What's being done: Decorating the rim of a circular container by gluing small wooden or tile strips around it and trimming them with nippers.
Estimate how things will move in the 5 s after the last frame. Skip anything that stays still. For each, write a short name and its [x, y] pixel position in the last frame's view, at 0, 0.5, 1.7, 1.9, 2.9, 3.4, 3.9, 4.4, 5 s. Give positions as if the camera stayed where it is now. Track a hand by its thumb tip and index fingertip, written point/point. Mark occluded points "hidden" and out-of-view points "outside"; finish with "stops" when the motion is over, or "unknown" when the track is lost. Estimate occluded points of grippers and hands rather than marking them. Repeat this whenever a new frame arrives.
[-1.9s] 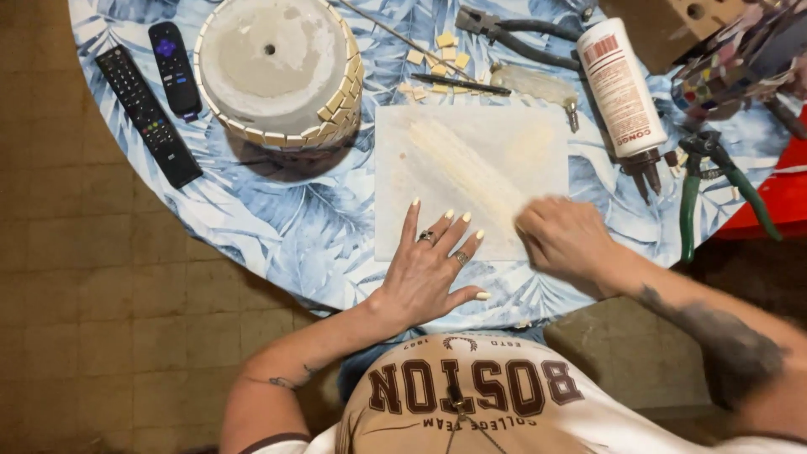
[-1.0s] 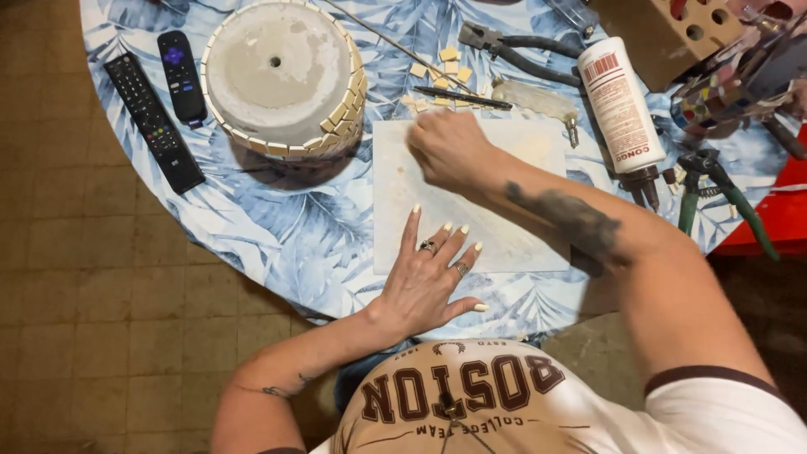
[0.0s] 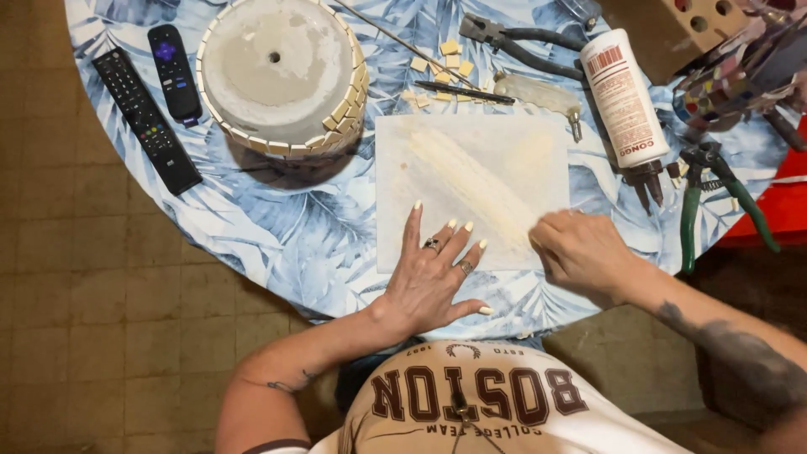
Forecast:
left hand: [491, 307]/[480, 247] [492, 309]/[481, 247] [500, 235]/[501, 193] [497, 226]/[505, 192] [496, 224]/[494, 207] [486, 285]/[477, 238] [484, 290]/[475, 236] stops
right hand: [530, 237]/[543, 242] [453, 172]/[467, 173] [517, 200]/[517, 225] [514, 196]/[518, 228] [504, 202]/[507, 231] [503, 221]/[510, 219] [512, 229]/[523, 227] [447, 165]/[457, 164] [427, 150]/[436, 150]

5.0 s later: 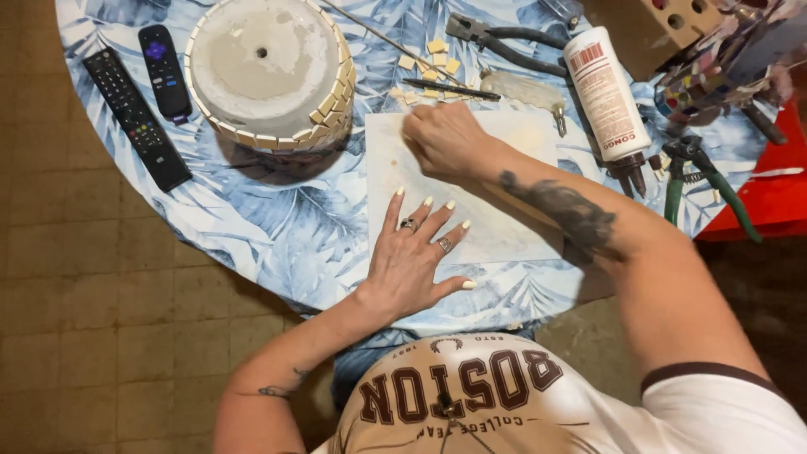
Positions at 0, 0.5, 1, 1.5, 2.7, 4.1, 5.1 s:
left hand: [475, 283]/[464, 227] [478, 246]/[473, 203] [480, 226]/[501, 184] [486, 219]/[490, 198] [475, 271]/[465, 226] [480, 288]/[463, 227] [482, 295]/[465, 227]
right hand: [416, 142]/[425, 142] [514, 196]/[519, 216] [502, 186]/[503, 214] [495, 197]/[503, 232] [426, 159]/[435, 160] [419, 146]/[427, 150] [513, 231]/[521, 231]

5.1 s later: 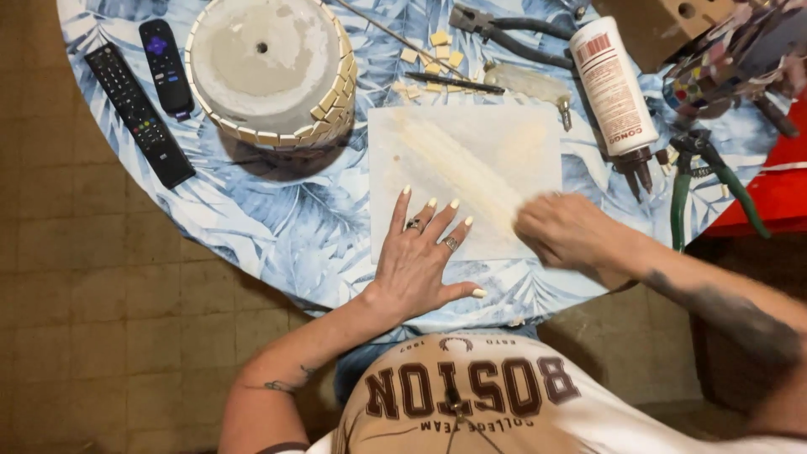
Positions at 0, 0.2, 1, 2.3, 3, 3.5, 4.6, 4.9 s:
left hand: [485, 295]/[468, 227] [492, 259]/[487, 210] [477, 217]/[486, 195] [472, 287]/[469, 241] [470, 292]/[469, 244] [479, 257]/[475, 207] [470, 291]/[463, 245] [472, 295]/[464, 245]
right hand: [516, 231]/[524, 230] [533, 217]/[535, 226] [500, 191]/[495, 215] [406, 152]/[414, 150] [408, 157]/[416, 154] [506, 213]/[515, 234] [410, 158]/[420, 157] [485, 216]/[495, 214]

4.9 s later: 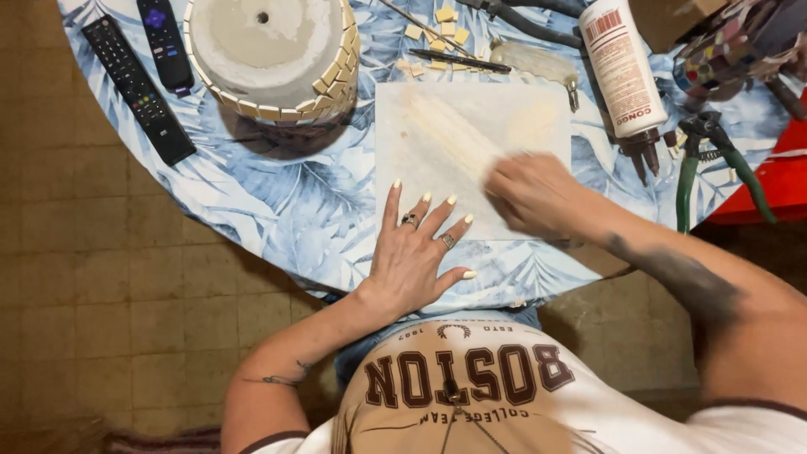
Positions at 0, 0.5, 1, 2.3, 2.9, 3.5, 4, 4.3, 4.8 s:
white glue bottle with red lettering: [623, 69] [623, 69] [623, 69] [623, 69] [625, 60] [688, 80] [683, 84] stops
left hand: [474, 274]/[467, 224] [481, 216]/[496, 176] [477, 215]/[487, 185] [492, 214]/[490, 203] [493, 203]/[485, 206] [485, 198]/[479, 184] stops
right hand: [489, 197]/[500, 195] [495, 187]/[498, 219] [493, 186]/[500, 217] [506, 205]/[500, 203] [615, 97]/[651, 83] [624, 148]/[664, 74] [616, 148]/[681, 78] [613, 147]/[677, 77] [609, 145]/[662, 80]

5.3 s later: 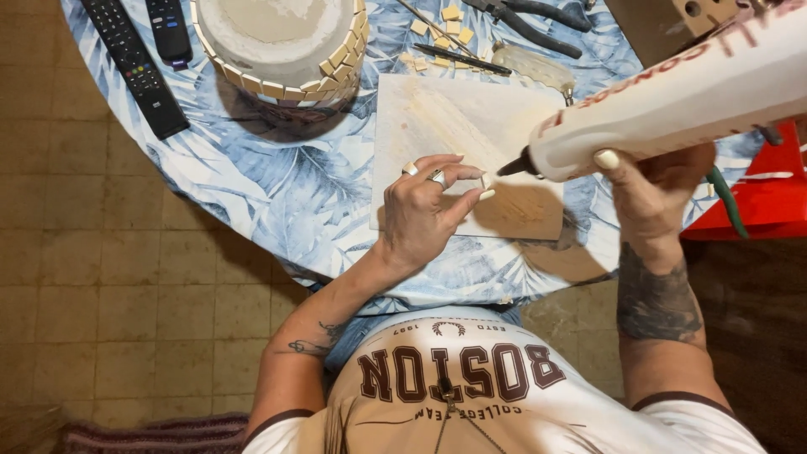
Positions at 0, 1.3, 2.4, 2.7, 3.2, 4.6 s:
small cream mosaic tile: [485, 180] [355, 115] [294, 67] [302, 69] [308, 72] hidden
white glue bottle with red lettering: [675, 101] [597, 95] stops
left hand: [481, 190]/[476, 180] [349, 125]/[358, 134] [308, 113]/[298, 90] stops
right hand: [605, 153]/[684, 91] [358, 112]/[364, 107] [298, 60]/[314, 61] [324, 97]/[325, 83] [330, 106]/[317, 79] [331, 109]/[308, 74]

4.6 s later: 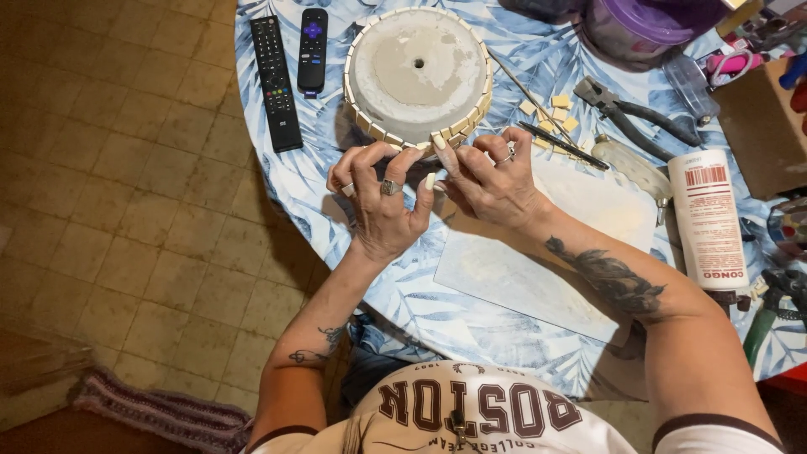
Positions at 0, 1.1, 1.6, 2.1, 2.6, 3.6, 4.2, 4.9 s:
left hand: [425, 179]/[420, 154] [424, 179]/[419, 156] [425, 178]/[419, 155] [422, 178]/[418, 157] [423, 178]/[418, 157] [417, 180]/[412, 156] [421, 183]/[406, 158] [411, 180]/[396, 157]
right hand: [446, 176]/[436, 143] [444, 178]/[436, 141] [441, 178]/[438, 144] [441, 177]/[437, 143] [441, 178]/[436, 143] [464, 224]/[454, 221] [484, 208]/[478, 202] [462, 192]/[463, 191]

